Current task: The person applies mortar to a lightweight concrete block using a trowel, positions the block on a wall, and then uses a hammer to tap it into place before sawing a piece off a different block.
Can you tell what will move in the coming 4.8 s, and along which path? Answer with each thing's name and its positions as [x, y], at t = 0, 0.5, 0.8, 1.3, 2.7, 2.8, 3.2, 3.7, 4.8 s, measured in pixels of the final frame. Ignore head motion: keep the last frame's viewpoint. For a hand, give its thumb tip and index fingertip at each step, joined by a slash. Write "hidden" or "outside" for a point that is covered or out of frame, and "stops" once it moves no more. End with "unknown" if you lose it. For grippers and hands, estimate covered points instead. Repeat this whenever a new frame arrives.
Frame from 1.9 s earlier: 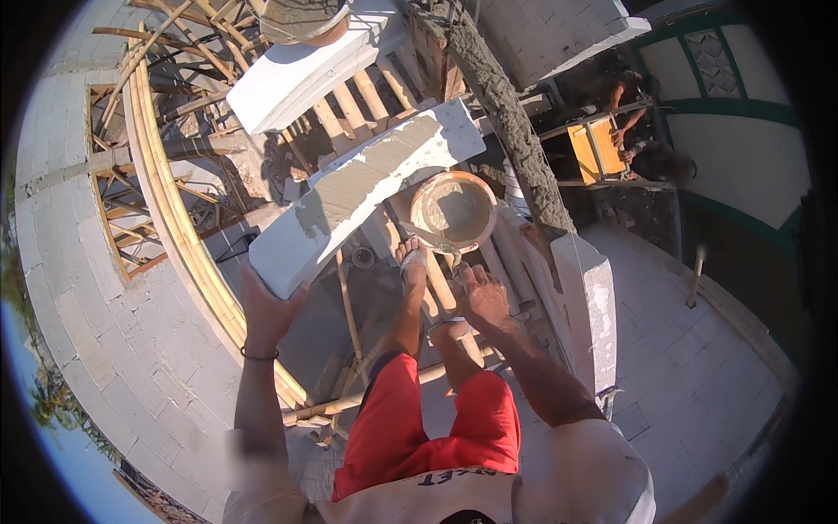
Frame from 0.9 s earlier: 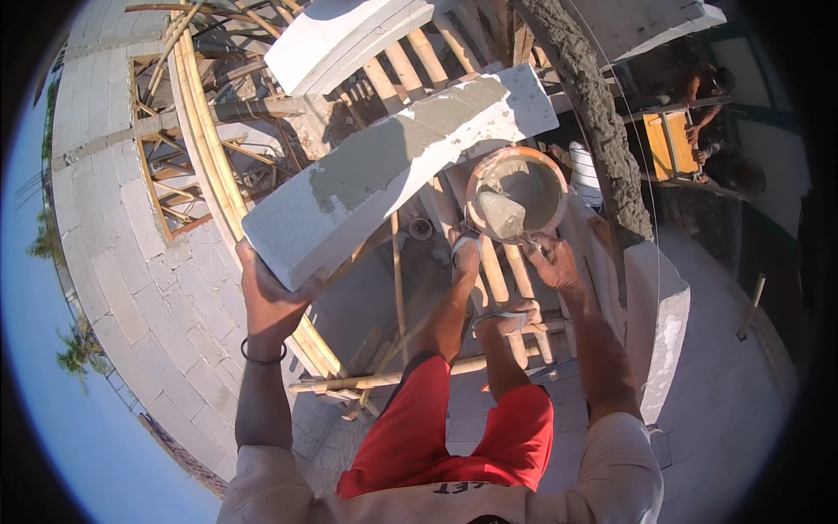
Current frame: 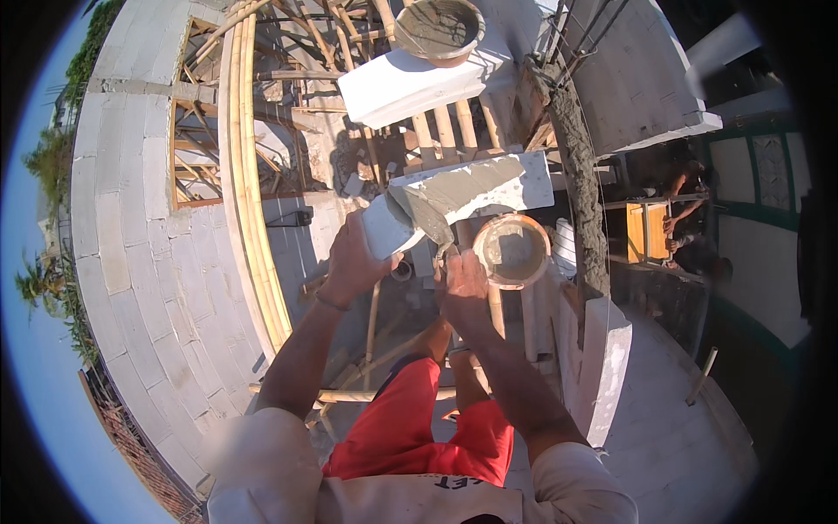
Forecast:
long white concrete block with mortared edge: [439, 200] [426, 194] [425, 201] [415, 204] [445, 195] [449, 197] [419, 197] [432, 199] [447, 192]
wooden-handled trowel: [432, 223] [506, 265] [507, 267] [502, 260] [516, 289] [514, 277] [495, 261] [519, 278] [552, 336]
left hand: [396, 255]/[365, 214] [373, 249]/[342, 211] [369, 253]/[329, 208] [348, 254]/[307, 215] [387, 238]/[350, 193] [388, 241]/[350, 196] [357, 249]/[316, 207] [372, 237]/[315, 187] [384, 228]/[350, 187]
right hand: [440, 273]/[450, 259] [514, 303]/[521, 295] [520, 267]/[520, 267] [510, 281]/[516, 277] [511, 317]/[515, 318] [514, 298]/[519, 299] [503, 262]/[502, 263] [516, 299]/[522, 301] [540, 344]/[536, 345]

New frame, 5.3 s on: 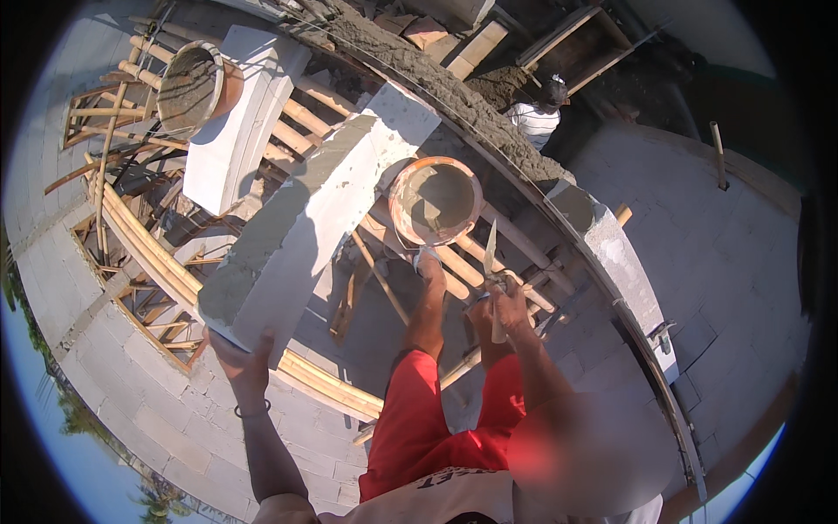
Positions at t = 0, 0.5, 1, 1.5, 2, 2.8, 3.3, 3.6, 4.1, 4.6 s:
long white concrete block with mortared edge: [291, 236] [294, 230] [292, 227] [285, 286] [304, 386] [720, 62] [580, 53] [535, 60] [510, 75] [478, 38]
wooden-handled trowel: [491, 262] [440, 222] [429, 233] stops
left hand: [267, 332]/[218, 313] [274, 338]/[227, 323] [299, 334]/[248, 324] [274, 379]/[244, 372] [298, 506]/[307, 483] [380, 355]/[380, 324] [390, 427]/[385, 421] [404, 430]/[394, 419] [409, 433]/[405, 420] [405, 424]/[398, 413]
right hand: [489, 279]/[487, 282] [442, 236]/[453, 226] [360, 233]/[348, 246] [346, 257]/[330, 264] [324, 415]/[336, 387] unknown

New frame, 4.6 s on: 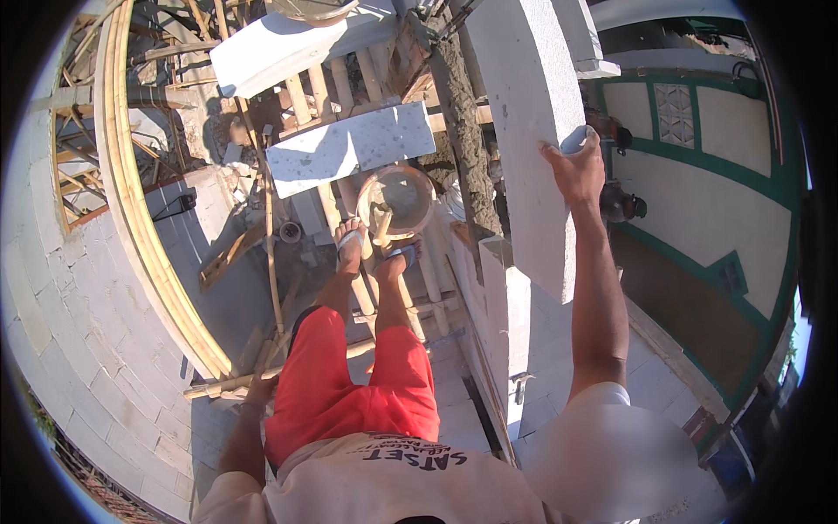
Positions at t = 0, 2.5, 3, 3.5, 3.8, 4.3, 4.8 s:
long white concrete block with mortared edge: [534, 131] [525, 146] [522, 132] [528, 129] [537, 129] [564, 172] [553, 314]
right hand: [546, 145]/[590, 132] [534, 146]/[583, 132] [534, 148]/[581, 134] [540, 148]/[588, 130] [555, 156]/[603, 133] [571, 250]/[620, 219] [521, 381]/[572, 354]

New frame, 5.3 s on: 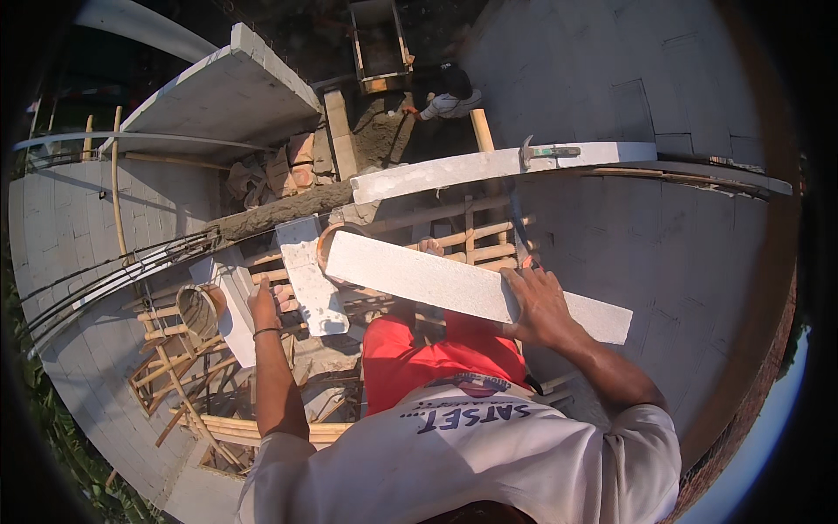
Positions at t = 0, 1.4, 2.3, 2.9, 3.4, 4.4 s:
long white concrete block with mortared edge: [471, 288] [559, 299] [512, 286] [494, 271] [494, 267] [506, 260]
left hand: [264, 275]/[271, 282] [589, 319]/[558, 282] [471, 306]/[501, 287] [477, 272]/[500, 268] [477, 266]/[501, 258] [488, 257]/[510, 255]
right hand: [508, 325]/[507, 269] [537, 340]/[571, 338] [519, 293]/[511, 314] [499, 277]/[479, 302] [499, 268]/[485, 286] [532, 285]/[537, 284]

